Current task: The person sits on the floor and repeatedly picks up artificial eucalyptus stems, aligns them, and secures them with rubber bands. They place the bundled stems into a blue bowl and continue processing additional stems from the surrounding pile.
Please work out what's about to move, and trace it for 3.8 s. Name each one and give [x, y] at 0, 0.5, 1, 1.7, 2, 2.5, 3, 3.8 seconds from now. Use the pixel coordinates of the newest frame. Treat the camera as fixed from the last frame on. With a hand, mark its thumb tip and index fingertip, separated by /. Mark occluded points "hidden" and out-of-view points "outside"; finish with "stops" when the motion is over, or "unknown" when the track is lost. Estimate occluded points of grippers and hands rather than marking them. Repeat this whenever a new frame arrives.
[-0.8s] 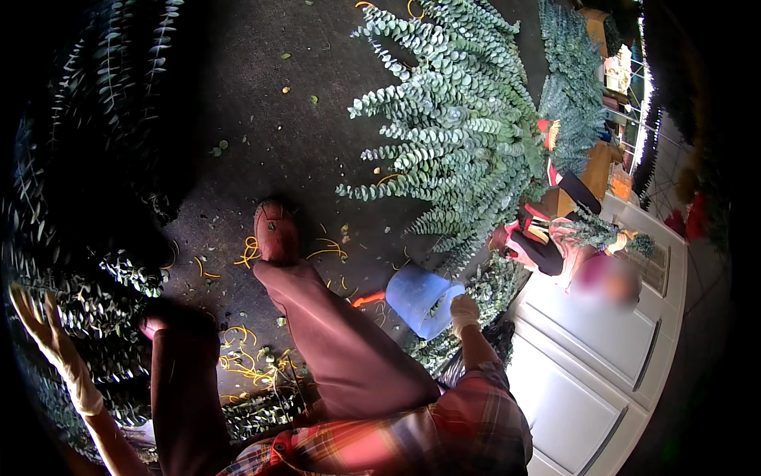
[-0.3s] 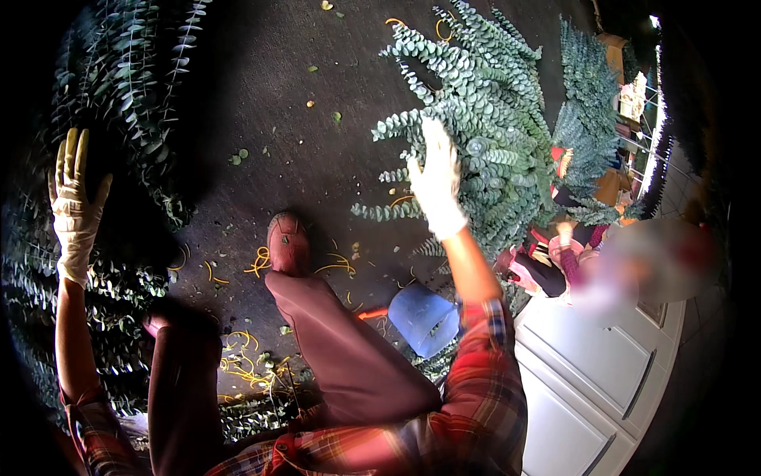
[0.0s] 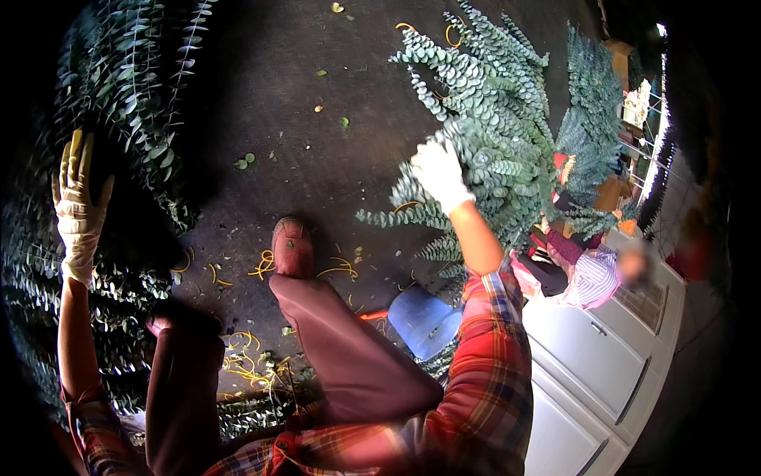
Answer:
loose bunch of eucalyptus stems: hidden hidden hidden outside outside outside [280, 11] [79, 336]
left hand: [96, 173]/[88, 132] [95, 169]/[90, 131] [102, 171]/[95, 129] [116, 175]/[104, 130] [116, 174]/[103, 132] [111, 168]/[95, 122] [250, 75]/[248, 68] outside
right hand: [419, 171]/[417, 157] [415, 219]/[405, 197] [355, 39]/[358, 13] outside [304, 75]/[301, 68] [344, 46]/[344, 44] [273, 95]/[267, 94] [322, 415]/[319, 412]

